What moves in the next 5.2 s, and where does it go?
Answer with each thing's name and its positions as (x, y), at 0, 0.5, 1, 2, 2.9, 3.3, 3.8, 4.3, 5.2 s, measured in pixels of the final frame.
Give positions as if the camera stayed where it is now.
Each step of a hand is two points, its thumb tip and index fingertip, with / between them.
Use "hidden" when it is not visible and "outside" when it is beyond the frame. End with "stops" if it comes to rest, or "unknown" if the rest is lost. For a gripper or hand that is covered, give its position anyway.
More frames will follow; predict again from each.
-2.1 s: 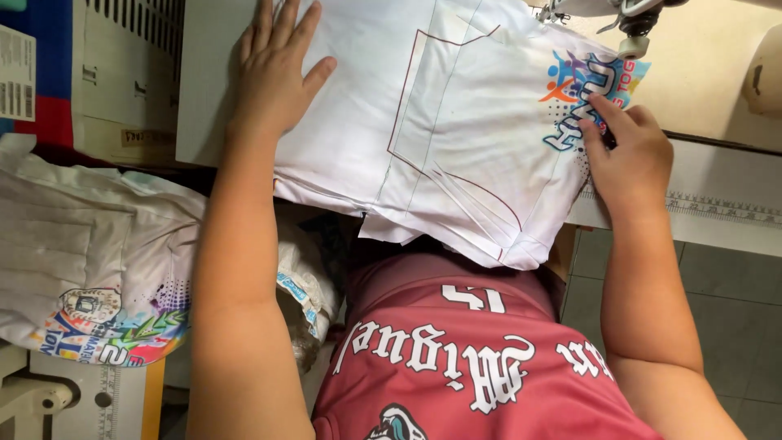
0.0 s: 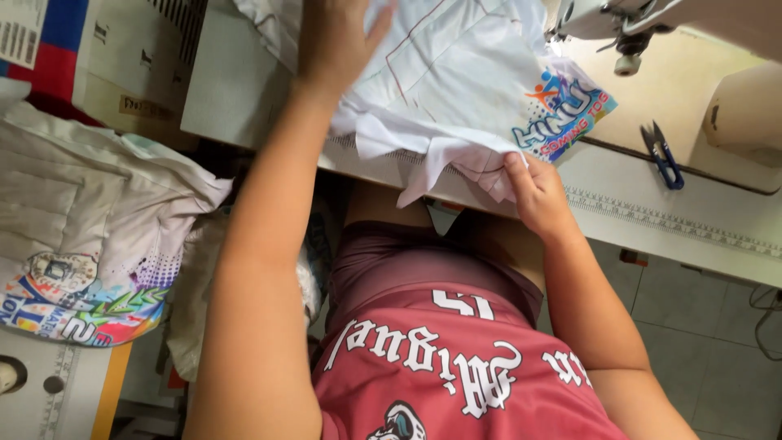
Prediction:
white garment with colorful logo: (422, 73) (428, 79) (459, 64) (435, 87) (408, 108) (408, 108) (408, 108) (408, 108) (398, 66)
large black tailor's scissors: hidden hidden outside hidden (450, 260) (445, 252) (415, 243) (480, 211) (472, 139)
small white fabric scrap: hidden hidden hidden (376, 217) (381, 201) (379, 204) (351, 220) hidden hidden
right hand: (511, 156)/(511, 182) (461, 225)/(454, 196) outside/(776, 204) unknown

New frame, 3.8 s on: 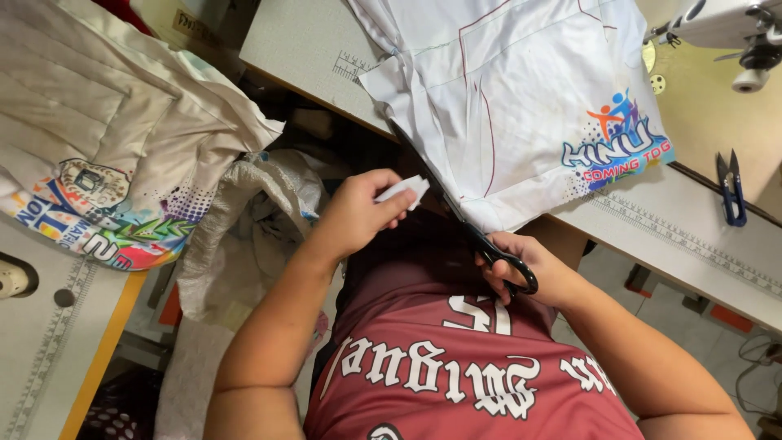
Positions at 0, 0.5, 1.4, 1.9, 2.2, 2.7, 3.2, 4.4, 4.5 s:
white garment with colorful logo: (507, 79) (507, 79) (497, 34) (501, 27) stops
large black tailor's scissors: (470, 229) (544, 209) (555, 130) (486, 137) (475, 122) (461, 105) (464, 104) (492, 108) (488, 104)
left hand: (410, 197)/(406, 206) (367, 166)/(364, 134) (416, 22)/(416, 32) (416, 27)/(413, 22) (407, 23)/(407, 24) (407, 21)/(404, 21) (415, 31)/(412, 23) (400, 14)/(401, 14) (401, 12)/(402, 13)
right hand: (496, 270)/(481, 267) (554, 267)/(553, 243) (546, 206)/(555, 172) (548, 173)/(498, 206) (535, 160)/(488, 192) (515, 139)/(468, 168) (509, 140)/(468, 168) (508, 186)/(525, 160) (509, 184)/(525, 157)

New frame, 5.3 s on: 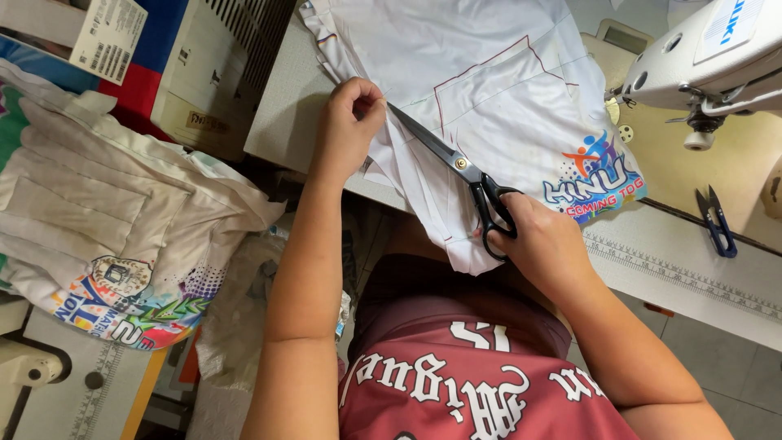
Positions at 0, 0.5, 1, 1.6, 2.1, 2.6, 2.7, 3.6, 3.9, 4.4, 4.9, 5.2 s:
white garment with colorful logo: (467, 110) (470, 109) (466, 113) (466, 113) (470, 109) (467, 122) (467, 123) (476, 121) (482, 117) (476, 129) (477, 126) (481, 125)
large black tailor's scissors: (467, 169) (453, 207) (425, 185) (462, 181) (477, 201) (481, 272) (480, 269) (480, 284) (480, 293) (487, 291) (499, 313) (488, 306)
left hand: (379, 106)/(380, 107) (366, 110)/(364, 108) (369, 117)/(363, 116) (279, 330)/(242, 342) (369, 119)/(390, 90) (368, 168)/(361, 151) (363, 162)/(359, 157) (441, 250)/(444, 250) (464, 251)/(464, 251) (401, 243)/(401, 240) (462, 268)/(443, 278) (484, 276)/(486, 264)
right hand: (497, 236)/(506, 204) (494, 238)/(474, 251) (472, 205)/(451, 229) (489, 247)/(486, 235) (490, 263)/(489, 252) (526, 326)/(506, 319) (523, 320)/(505, 315) (551, 331)/(508, 341) (534, 325)/(501, 341) (534, 332)/(508, 345) (568, 371)/(525, 368) (545, 349)/(517, 365)

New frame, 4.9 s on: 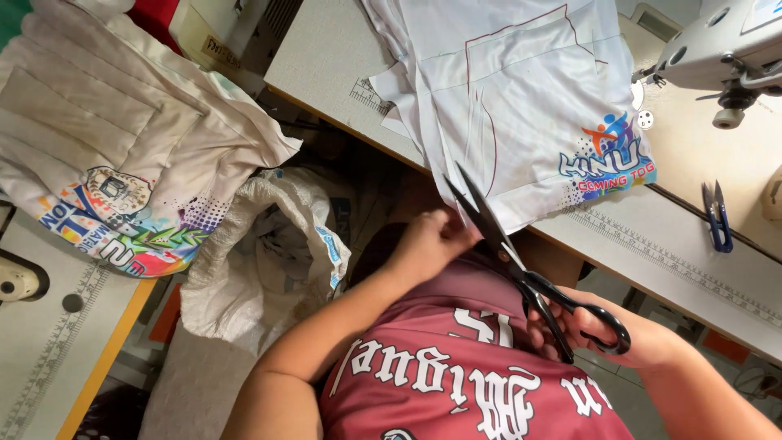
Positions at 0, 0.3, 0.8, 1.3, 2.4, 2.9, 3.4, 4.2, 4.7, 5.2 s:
white garment with colorful logo: (507, 86) (511, 85) (509, 80) (507, 78) (503, 78) (497, 69) (497, 66) (493, 58) (492, 67) (492, 67)
large black tailor's scissors: (513, 264) (501, 258) (491, 238) (464, 199) (454, 202) (437, 160) (433, 146) (417, 118) (421, 114) (626, 246)
white fabric edge strip: hidden hidden hidden hidden (394, 95) (394, 90) (394, 93) (398, 113) (381, 154) hidden
left hand: (474, 226)/(451, 237) (494, 237)/(498, 225) (496, 250)/(503, 235) (469, 246)/(461, 231) (414, 126)/(414, 128) (413, 126)/(414, 128) (413, 133)/(413, 133) (408, 136)/(411, 136) (370, 153)/(369, 148) (320, 209)/(328, 187)
right hand: (583, 316)/(531, 323) (560, 297)/(523, 319) (539, 273)/(508, 291) (502, 233)/(491, 258) (471, 256)/(473, 275) (473, 204)/(460, 253) (465, 189)/(457, 242) (453, 157)/(447, 196) (457, 169)/(455, 195) (636, 315)/(635, 294)

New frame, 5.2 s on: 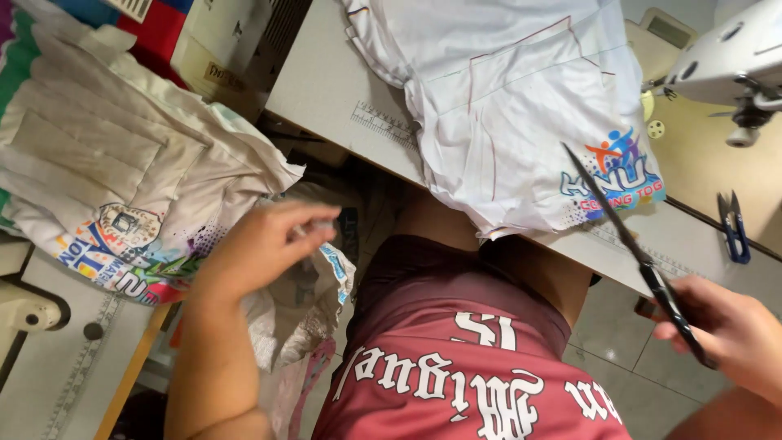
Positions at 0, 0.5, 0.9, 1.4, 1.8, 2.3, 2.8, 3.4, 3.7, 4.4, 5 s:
white garment with colorful logo: (501, 95) (537, 79) (520, 77) (516, 83) (526, 85) (540, 114) (497, 129) (496, 151) (501, 149) (503, 148) (496, 146)
large black tailor's scissors: (645, 263) outside outside outside outside outside outside hidden hidden hidden hidden
small blue thread snips: (733, 227) (733, 227) (733, 227) (733, 227) (733, 227) (733, 227) (733, 227) (733, 227) (733, 227) (675, 207) (530, 142)
left hand: (331, 238)/(338, 214) (494, 108)/(502, 51) (474, 136)/(465, 76) (470, 142)/(460, 81) (475, 106)/(466, 60) (456, 114)/(445, 75) (555, 47)/(566, 36) (505, 120)/(523, 122) (523, 142)/(516, 130) (510, 133)/(510, 131) (512, 131)/(509, 130)
right hand: (656, 332)/(655, 309) outside outside outside (696, 276)/(710, 261) (601, 273)/(599, 261) (729, 209)/(755, 187) (621, 217)/(607, 207) (656, 239)/(641, 201) (682, 221)/(699, 180) (554, 153)/(559, 132)

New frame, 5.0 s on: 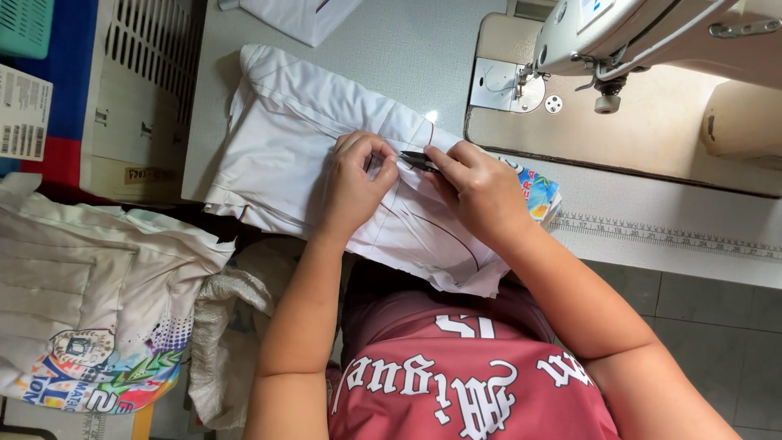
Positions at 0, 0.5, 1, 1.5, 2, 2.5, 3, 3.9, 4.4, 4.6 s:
white garment with colorful logo: (379, 181) (377, 182) (378, 182) (381, 181) (378, 177) (381, 174) (383, 160) stops
small blue thread snips: (422, 161) (416, 158) (431, 164) (430, 153) (444, 107) (457, 113) (495, 78) (455, 94) (585, 176) (687, 171)
left hand: (392, 161)/(388, 162) (392, 161)/(388, 163) (381, 154)/(381, 156) (383, 145)/(383, 150) (398, 133)/(396, 137) (407, 104)/(403, 108) (437, 91)/(436, 89) (432, 84)/(430, 84) (313, 310)/(309, 316) (253, 386)/(234, 392)
right hand: (435, 171)/(431, 152) (428, 170)/(424, 151) (435, 173)/(434, 153) (417, 166)/(427, 143) (436, 112)/(443, 104) (449, 118)/(448, 113) (479, 84)/(488, 66) (461, 104)/(464, 86) (569, 174)/(575, 147) (673, 163)/(691, 147)

